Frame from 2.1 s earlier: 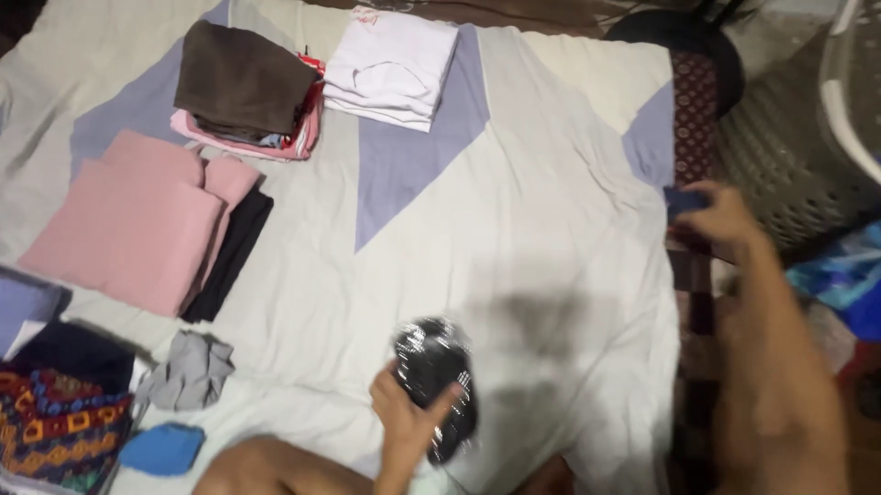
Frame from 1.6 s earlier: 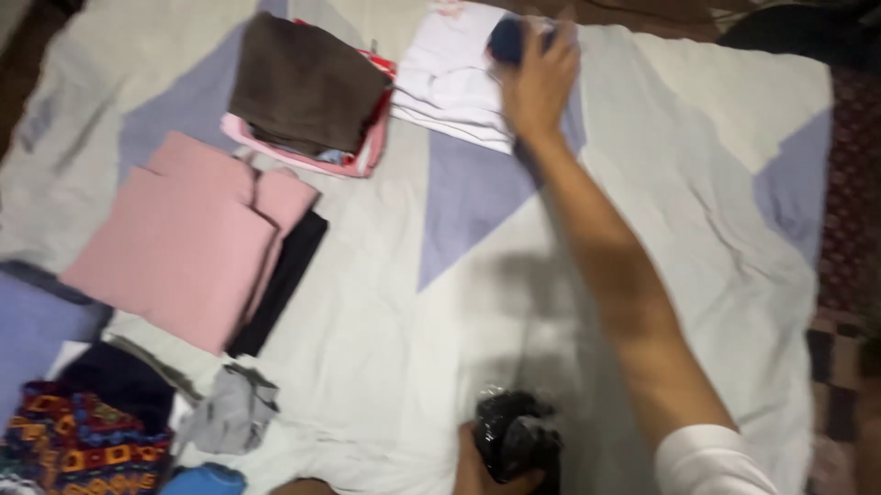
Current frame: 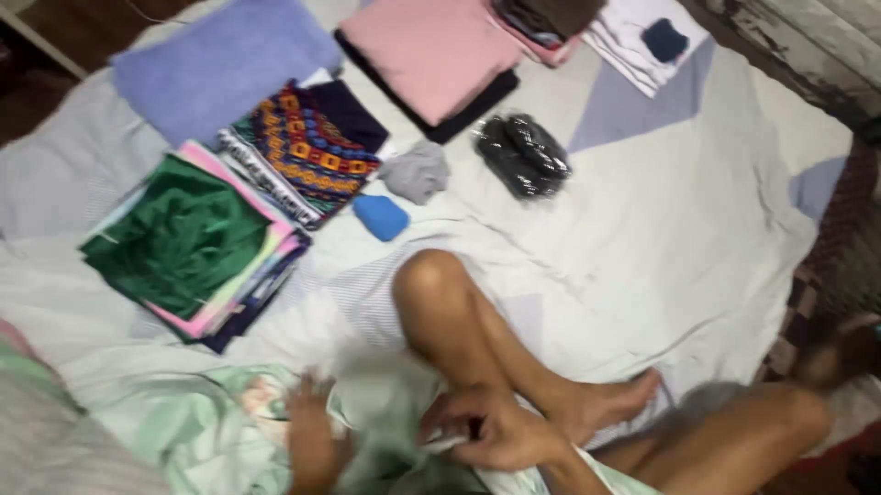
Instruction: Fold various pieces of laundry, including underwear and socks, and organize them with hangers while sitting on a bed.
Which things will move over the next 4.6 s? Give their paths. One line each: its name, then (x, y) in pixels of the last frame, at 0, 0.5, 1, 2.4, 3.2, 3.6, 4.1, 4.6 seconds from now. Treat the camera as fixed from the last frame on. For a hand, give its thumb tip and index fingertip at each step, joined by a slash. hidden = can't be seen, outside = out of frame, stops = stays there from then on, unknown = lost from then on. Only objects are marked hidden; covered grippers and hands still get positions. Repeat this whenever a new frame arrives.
light green blanket: (275, 433) (419, 376) (341, 469) (439, 348) (439, 348) (439, 348) hidden hidden
right hand: (450, 452)/(428, 429) (500, 295)/(505, 271) (498, 304)/(509, 282) (538, 447)/(535, 440) outside outside unknown

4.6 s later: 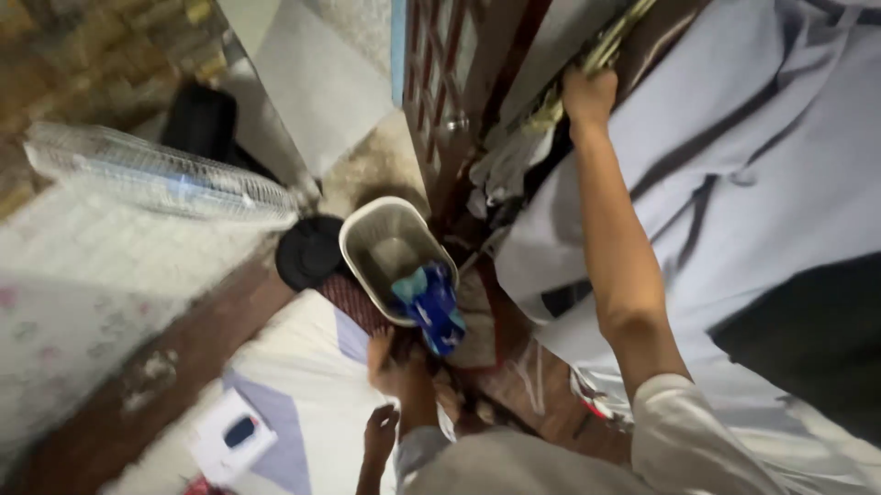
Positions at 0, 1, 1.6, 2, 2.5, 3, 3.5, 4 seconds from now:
yellow clip hanger: (595, 62) (679, 8) (596, 62) (567, 180) (561, 253) (577, 260) (516, 337) outside
yellow clip hanger with a blue peg: (585, 62) (645, 34) (579, 74) (554, 185) (550, 257) (568, 264) (518, 327) outside
left hand: (396, 420)/(394, 414) (612, 54)/(591, 62) (581, 74)/(567, 74) (567, 125)/(552, 136) (637, 107)/(618, 112) (597, 122)/(578, 113) (440, 278)/(458, 273) outside
right hand: (567, 86)/(577, 94) (664, 22)/(654, 35) (589, 117)/(584, 112) (560, 215)/(557, 219) (566, 279)/(569, 277) (600, 298)/(601, 298) (602, 435)/(600, 418) outside

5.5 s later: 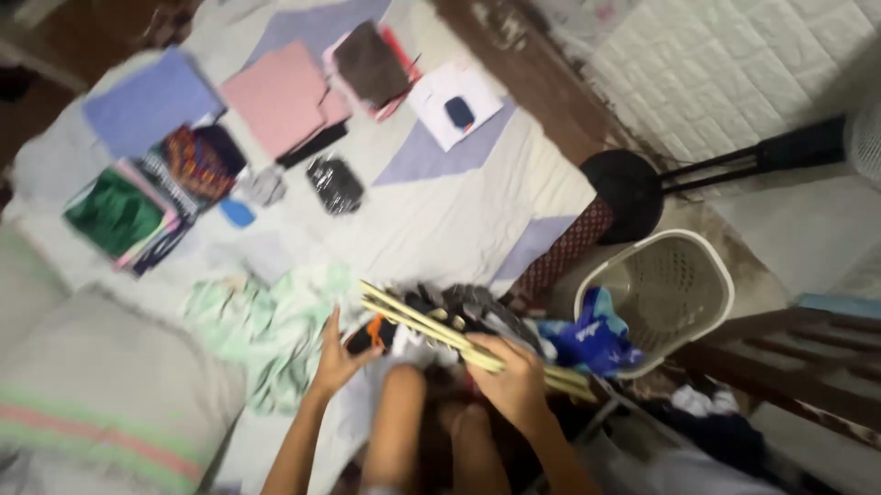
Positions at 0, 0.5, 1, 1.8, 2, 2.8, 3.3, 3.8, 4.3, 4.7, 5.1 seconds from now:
yellow clip hanger: (461, 344) (503, 256) (430, 267) (463, 247) (461, 242) (454, 231) (460, 236) (459, 239) (462, 241) (460, 239) (456, 235)
yellow clip hanger with a blue peg: (465, 337) (503, 257) (430, 257) (460, 250) (456, 247) (445, 238) (447, 242) (443, 241) (444, 241) (442, 241) (436, 241)
black and orange socks: (369, 336) hidden hidden (395, 244) (376, 252) (371, 244) stops
long white sock: hidden hidden hidden (331, 266) (331, 266) (331, 266) (403, 238) (399, 226) stops
purple and pink patterned sock: hidden (468, 213) (421, 215) (360, 238) stops
left hand: (379, 348)/(335, 302) (293, 344)/(284, 325) (352, 304)/(341, 287) (400, 239)/(396, 223) (412, 237)/(403, 227) (370, 226)/(375, 215) (398, 228)/(398, 225) (430, 252)/(429, 241) (415, 245)/(418, 241) (426, 255)/(416, 234) (434, 251)/(440, 249)
right hand: (470, 351)/(474, 334) (506, 262)/(516, 258) (443, 266)/(451, 266) (472, 227)/(482, 222) (421, 226)/(431, 221) (427, 218)/(429, 206) (427, 217)/(428, 217) (432, 244)/(433, 213) (441, 245)/(443, 235) (438, 243)/(441, 222) (448, 242)/(453, 234)

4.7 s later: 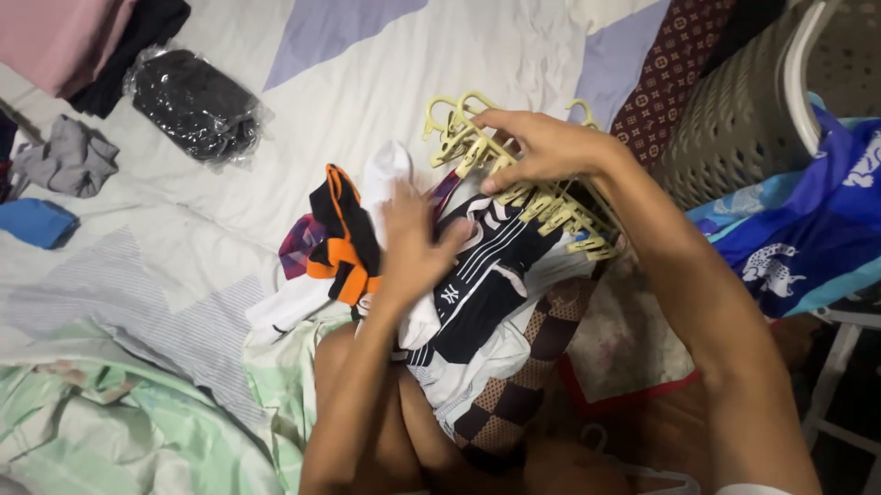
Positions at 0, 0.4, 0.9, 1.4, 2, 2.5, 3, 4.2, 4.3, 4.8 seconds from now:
yellow clip hanger: (530, 165) (510, 161) (512, 140) (560, 92) (483, 162) (487, 161) (477, 146) (509, 159) (508, 158) (605, 84)
off-white socks: (417, 296) (415, 261) stops
black socks with white stripes: (478, 282) (478, 277) (480, 279) (479, 289) (482, 291) (487, 289) (492, 295) stops
left hand: (465, 225)/(429, 190) (475, 211)/(484, 202) (457, 220)/(464, 201) (446, 261)/(448, 244) (493, 223)/(496, 203) (493, 234)/(499, 210) (543, 262)/(528, 241) (527, 290)/(526, 220) (528, 289)/(522, 215) (319, 300)/(296, 283)
right hand: (484, 190)/(472, 143) (498, 182)/(502, 162) (487, 163)/(502, 162) (521, 118)/(543, 121) (507, 144)/(518, 149) (506, 196)/(502, 201) (492, 161)/(494, 150) (541, 239)/(550, 225) (543, 235)/(551, 222) (636, 149)/(684, 141)

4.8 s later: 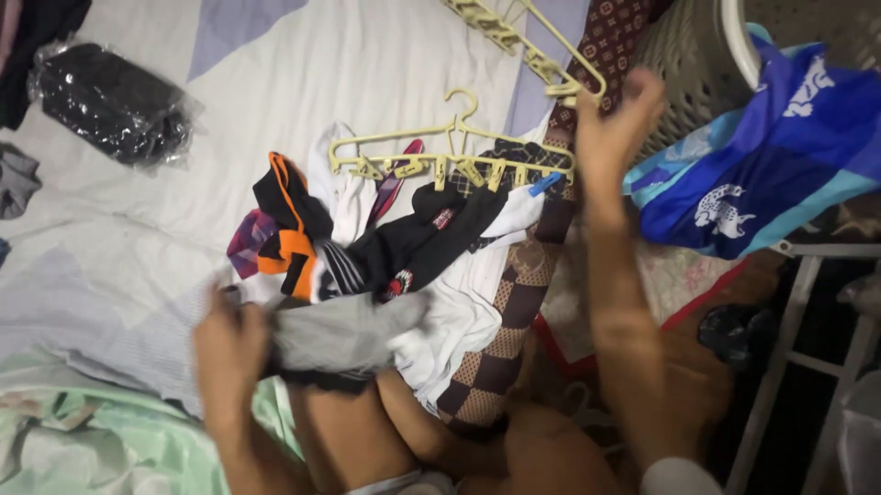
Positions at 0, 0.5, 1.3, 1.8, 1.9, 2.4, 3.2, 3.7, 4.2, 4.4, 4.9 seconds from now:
yellow clip hanger: (526, 28) (502, 33) (502, 33) (502, 33) (502, 33) (502, 33) (502, 33) (502, 33) (502, 33) (502, 33) (488, 7)
yellow clip hanger with a blue peg: (454, 148) (444, 149) (417, 132) (419, 143) (423, 136) (427, 118) (423, 133) (442, 76) (439, 101) (419, 111) (471, 28)
gray underwear: (337, 330) (280, 320) stops
black underwear with white trim: (296, 368) (275, 366) stops
dark plaid cloth: (520, 159) (520, 159) (479, 205) (508, 165) (507, 161) (468, 198) (490, 189) (465, 210) (454, 201) (454, 195) (466, 194)
left hand: (271, 301)/(246, 287) (516, 255)/(487, 207) (462, 239)/(440, 181) (467, 241)/(420, 164) (472, 246)/(421, 165) (494, 232)/(484, 228) (445, 237)/(407, 203) (447, 232)/(391, 194) (394, 206)/(363, 204) (392, 201)/(368, 199) (392, 195)/(379, 201)
right hand: (581, 95)/(628, 78) (550, 173)/(552, 174) (504, 153)/(503, 133) (450, 176)/(456, 161) (456, 165)/(459, 151) (508, 121)/(475, 124) (416, 149)/(424, 160) (458, 82)/(446, 81) (476, 97)/(487, 75) (475, 123)/(484, 116) (539, 58)/(549, 47)

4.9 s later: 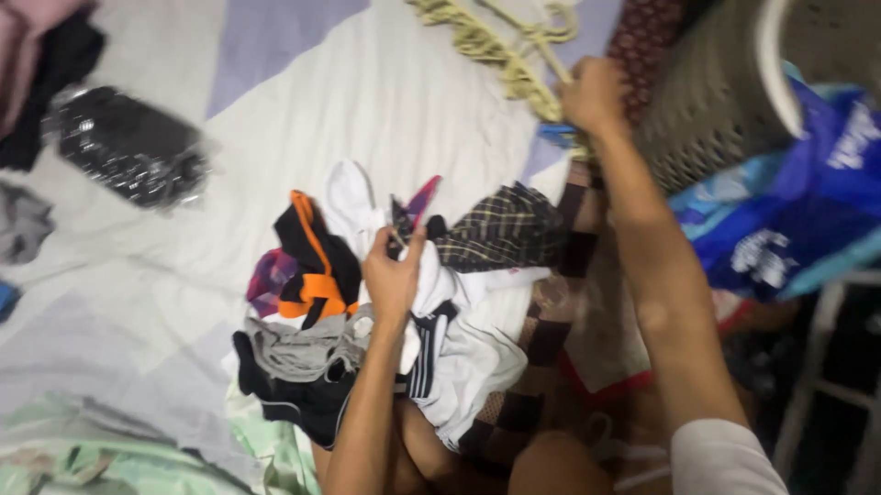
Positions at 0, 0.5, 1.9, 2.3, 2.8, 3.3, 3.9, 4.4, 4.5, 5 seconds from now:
yellow clip hanger: (516, 34) (583, 206) (685, 409) stops
yellow clip hanger with a blue peg: (498, 55) (555, 224) (677, 430) stops
black and orange socks: (312, 264) (312, 264) (312, 264) (291, 241) (265, 202) stops
black socks with white stripes: (427, 351) (427, 351) (427, 351) (412, 345) (421, 243) stops
gray underwear: (306, 349) (306, 349) (306, 349) (350, 278) (333, 252) (339, 269) (272, 399) stops
black underwear with white trim: (292, 399) (292, 399) (325, 380) (325, 362) (346, 307) (382, 307) (217, 466) (316, 430) (331, 410) (369, 317)
dark plaid cloth: (498, 231) (489, 245) (473, 224) (441, 241) (449, 371) stops
purple and pink patterned sock: (271, 281) (271, 281) (271, 281) (258, 290) (202, 335) stops
left hand: (420, 228)/(404, 232) (423, 228)/(411, 236) (324, 301)/(262, 276) (337, 281)/(305, 243) (301, 288)/(270, 231) (390, 320)/(380, 300) (219, 417)/(246, 408) outside/(133, 475) outside/(143, 461) (202, 359)/(189, 353)
right hand: (564, 84)/(575, 73) (606, 302)/(615, 279) (481, 320)/(545, 256) (394, 266)/(421, 194) (451, 200)/(456, 159) (412, 279)/(371, 264) (344, 280)/(289, 232) (494, 304)/(511, 305) (525, 268)/(530, 277) (553, 261)/(541, 250)

